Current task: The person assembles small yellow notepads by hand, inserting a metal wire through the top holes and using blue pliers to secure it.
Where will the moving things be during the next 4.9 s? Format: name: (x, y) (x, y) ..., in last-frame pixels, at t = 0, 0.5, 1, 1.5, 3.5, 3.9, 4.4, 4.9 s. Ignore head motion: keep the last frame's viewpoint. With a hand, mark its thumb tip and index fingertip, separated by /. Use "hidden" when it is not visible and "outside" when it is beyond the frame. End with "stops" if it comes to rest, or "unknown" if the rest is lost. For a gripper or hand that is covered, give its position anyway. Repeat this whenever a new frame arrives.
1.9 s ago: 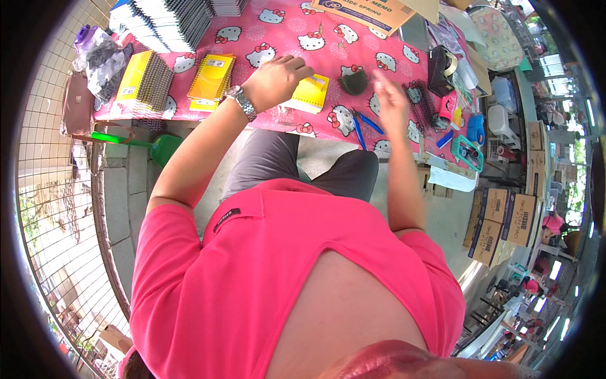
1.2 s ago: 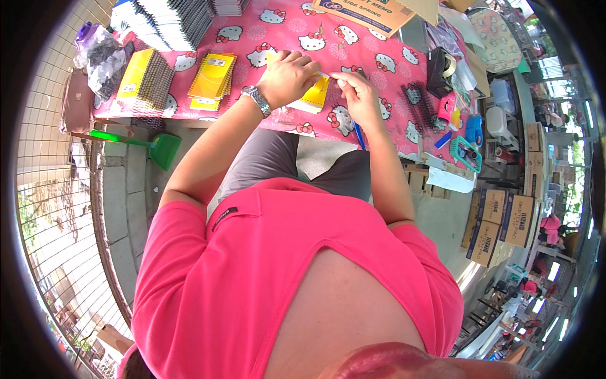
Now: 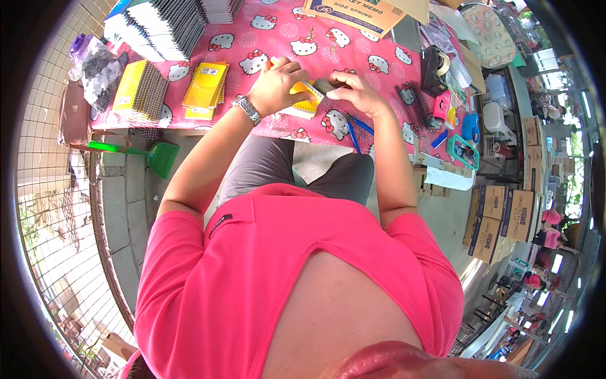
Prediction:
dark green rubber pad: (328, 86) (338, 82) (316, 73) (346, 91) stops
small yellow notepad: (298, 90) (301, 91) (300, 87) (311, 77) (203, 84) stops
spiral wire coil: (312, 90) (313, 88) (309, 81) (313, 67) (217, 84) stops
spiral wire coil: hidden hidden hidden hidden hidden (351, 90) (326, 84) (322, 85)
left hand: (305, 98)/(305, 80) (304, 94)/(301, 76) (292, 79)/(293, 65) (291, 65)/(289, 60) (294, 109)/(300, 99) (287, 109)/(297, 102) (290, 83)/(301, 76) (308, 86)/(311, 74)
right hand: (340, 90)/(326, 80) (356, 86)/(333, 68) (327, 77)/(314, 66) (340, 98)/(352, 80) (410, 110)/(412, 105) (352, 94)/(355, 85) (334, 96)/(332, 85) (327, 99)/(327, 86)

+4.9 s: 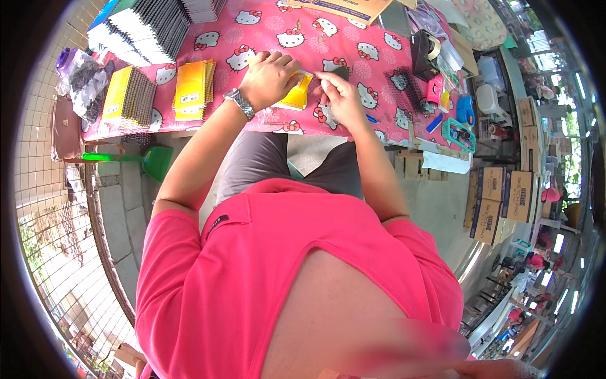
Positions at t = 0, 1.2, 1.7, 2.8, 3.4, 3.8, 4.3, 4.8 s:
blue-handled pliers: (369, 119) (369, 119) (369, 119) (345, 118) (276, 89) (337, 105) (340, 119) (340, 119)
dark green rubber pad: (339, 73) (329, 80) (320, 76) (344, 80) stops
small yellow notepad: (292, 91) (295, 87) (293, 87) (301, 70) (301, 68) (199, 67) (187, 87) (187, 87)
small yellow notepad: hidden hidden hidden (277, 90) (277, 90) (277, 90) (277, 90) (297, 87)
spiral wire coil: (312, 76) (307, 87) (305, 85) (300, 59) (301, 58) (184, 61) (173, 87) (173, 87)
left hand: (297, 78)/(299, 65) (298, 93)/(299, 74) (299, 94)/(297, 73) (278, 67)/(277, 61) (273, 74)/(275, 64) (187, 80)/(183, 77) (270, 99)/(275, 88) (293, 79)/(298, 68)
right hand: (317, 89)/(316, 76) (331, 86)/(315, 76) (333, 84)/(314, 68) (342, 120)/(355, 104) (284, 96)/(288, 80) (331, 114)/(341, 103) (393, 89)/(399, 91) (330, 81)/(329, 70)

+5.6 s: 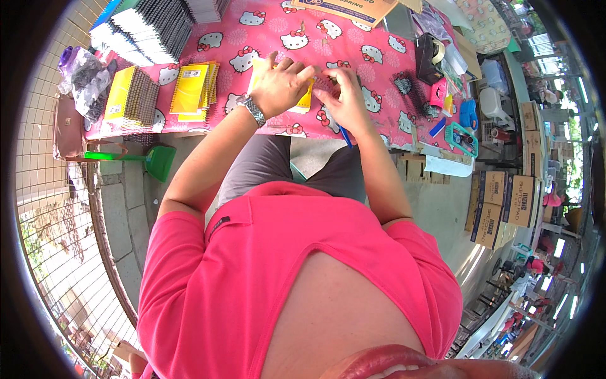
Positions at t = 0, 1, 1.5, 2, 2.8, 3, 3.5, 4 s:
blue-handled pliers: (346, 135) (346, 135) (346, 135) (346, 135) (346, 135) (346, 135) (338, 125) (277, 92)
dark green rubber pad: (347, 80) (329, 85) (323, 78) (324, 78) (306, 68) (305, 66) (343, 83) (343, 83)
small yellow notepad: (295, 95) (294, 89) (294, 86) (299, 87) (301, 85) (302, 86) (297, 79) (300, 70)
spiral wire coil: (322, 79) (307, 88) (306, 84) (309, 84) (305, 81) (304, 79) (298, 69) (300, 60)
left hand: (305, 83)/(308, 71) (303, 95)/(299, 76) (301, 93)/(299, 74) (303, 90)/(299, 71) (289, 76)/(290, 64) (288, 76)/(287, 64) (278, 67)/(273, 63) (276, 69)/(271, 65)
right hand: (321, 86)/(327, 71) (330, 87)/(318, 74) (331, 86)/(315, 72) (336, 79)/(316, 66) (314, 75)/(301, 64) (317, 72)/(305, 60) (336, 127)/(351, 109) (285, 103)/(295, 74)

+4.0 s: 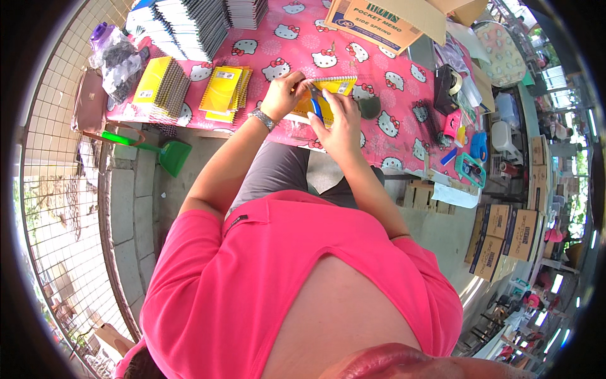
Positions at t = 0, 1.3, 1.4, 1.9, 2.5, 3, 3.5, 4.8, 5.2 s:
blue-handled pliers: (315, 104) (368, 145) stops
dark green rubber pad: (369, 106) (369, 106) (369, 106) (369, 106) (369, 106) (366, 97) (345, 104) (342, 88) (372, 102)
small yellow notepad: (331, 88) (222, 88) stops
small yellow notepad: (303, 110) (303, 110) (303, 110) (333, 105) (334, 107) (342, 109) (341, 103) (329, 96) (328, 87)
spiral wire coil: (331, 79) (238, 90) stops
spiral wire coil: hidden hidden hidden (346, 95) (339, 96) (336, 101) (332, 106) (326, 93) (325, 81)
left hand: (308, 84)/(304, 79) (306, 119)/(309, 107) (307, 118)/(312, 110) (314, 94)/(319, 87) (324, 99)/(325, 90) (328, 105)/(330, 96) (328, 112)/(325, 97) (315, 93)/(311, 80) (306, 85)/(304, 79)
right hand: (314, 117)/(327, 91) (414, 122)/(419, 120) (420, 119)/(423, 116) (354, 102)/(354, 94) (347, 106)/(342, 93) (348, 99)/(353, 90) (353, 108)/(340, 95) (346, 94)/(331, 81) (361, 117)/(379, 102)

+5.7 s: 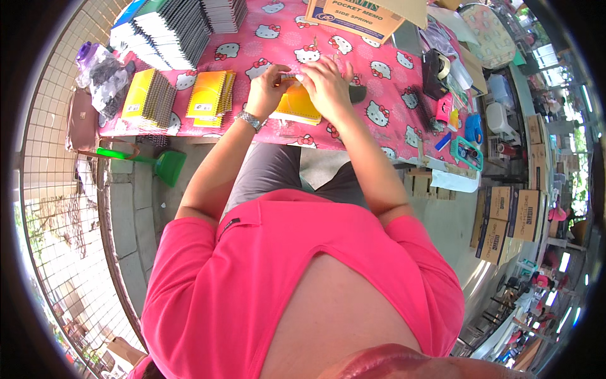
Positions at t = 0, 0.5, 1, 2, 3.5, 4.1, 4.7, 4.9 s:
blue-handled pliers: (352, 139) (352, 139) (352, 139) (296, 102) (349, 125) stops
small yellow notepad: (297, 89) (310, 83) (298, 89) (311, 82) (211, 96) stops
small yellow notepad: (297, 108) (297, 108) (297, 108) (297, 108) (297, 108) (301, 94) (303, 100) (306, 102)
spiral wire coil: (297, 77) (316, 73) (297, 80) (313, 74) (199, 93) stops
left hand: (289, 82)/(286, 70) (288, 82)/(283, 75) (294, 83)/(288, 72) (287, 89)/(284, 84) (292, 105)/(300, 100) (303, 89)/(308, 78) (304, 97)/(305, 89) (305, 96)/(306, 90)
right hand: (303, 84)/(305, 72) (333, 90)/(332, 78) (301, 81)/(301, 76) (298, 112)/(305, 89) (391, 99)/(394, 95) (327, 99)/(320, 89) (330, 98)/(320, 89) (332, 95)/(320, 88)

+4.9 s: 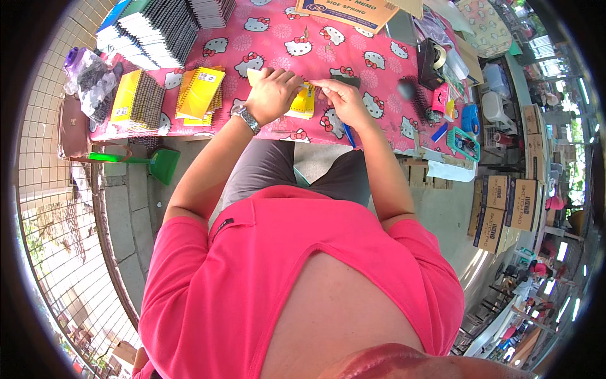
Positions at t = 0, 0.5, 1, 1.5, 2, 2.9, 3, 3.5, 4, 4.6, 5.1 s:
blue-handled pliers: (348, 133) (348, 133) (348, 133) (348, 133) (348, 133) (348, 133) (348, 133) (348, 133) (348, 133) (282, 95) (295, 112)
dark green rubber pad: (347, 81) (347, 81) (347, 81) (328, 86) (319, 82) (328, 78) (308, 76) (312, 72) (346, 82) (340, 89) (340, 89)
small yellow notepad: (297, 99) (297, 99) (298, 99) (290, 95) (293, 90) (297, 92) (295, 91) (297, 91) (302, 80) (300, 78) (285, 70)
spiral wire coil: (311, 83) (310, 86) (306, 88) (301, 91) (305, 89) (308, 88) (303, 83) (301, 83) (306, 71) (302, 67) (288, 67)
left hand: (298, 89)/(298, 83) (298, 90)/(299, 84) (302, 96)/(303, 85) (294, 101)/(290, 87) (298, 99)/(297, 80) (301, 92)/(297, 75) (293, 84)/(293, 71) (288, 81)/(288, 71) (287, 70)/(284, 67) (275, 78)/(274, 73) (263, 77)/(260, 67)
right hand: (326, 88)/(313, 80) (321, 92)/(312, 87) (318, 89)/(316, 74) (328, 87)/(316, 69) (328, 93)/(311, 78) (347, 81)/(318, 64) (335, 78)/(308, 63) (324, 77)/(299, 63) (335, 81)/(350, 61) (288, 110)/(297, 83) (298, 116)/(300, 102)

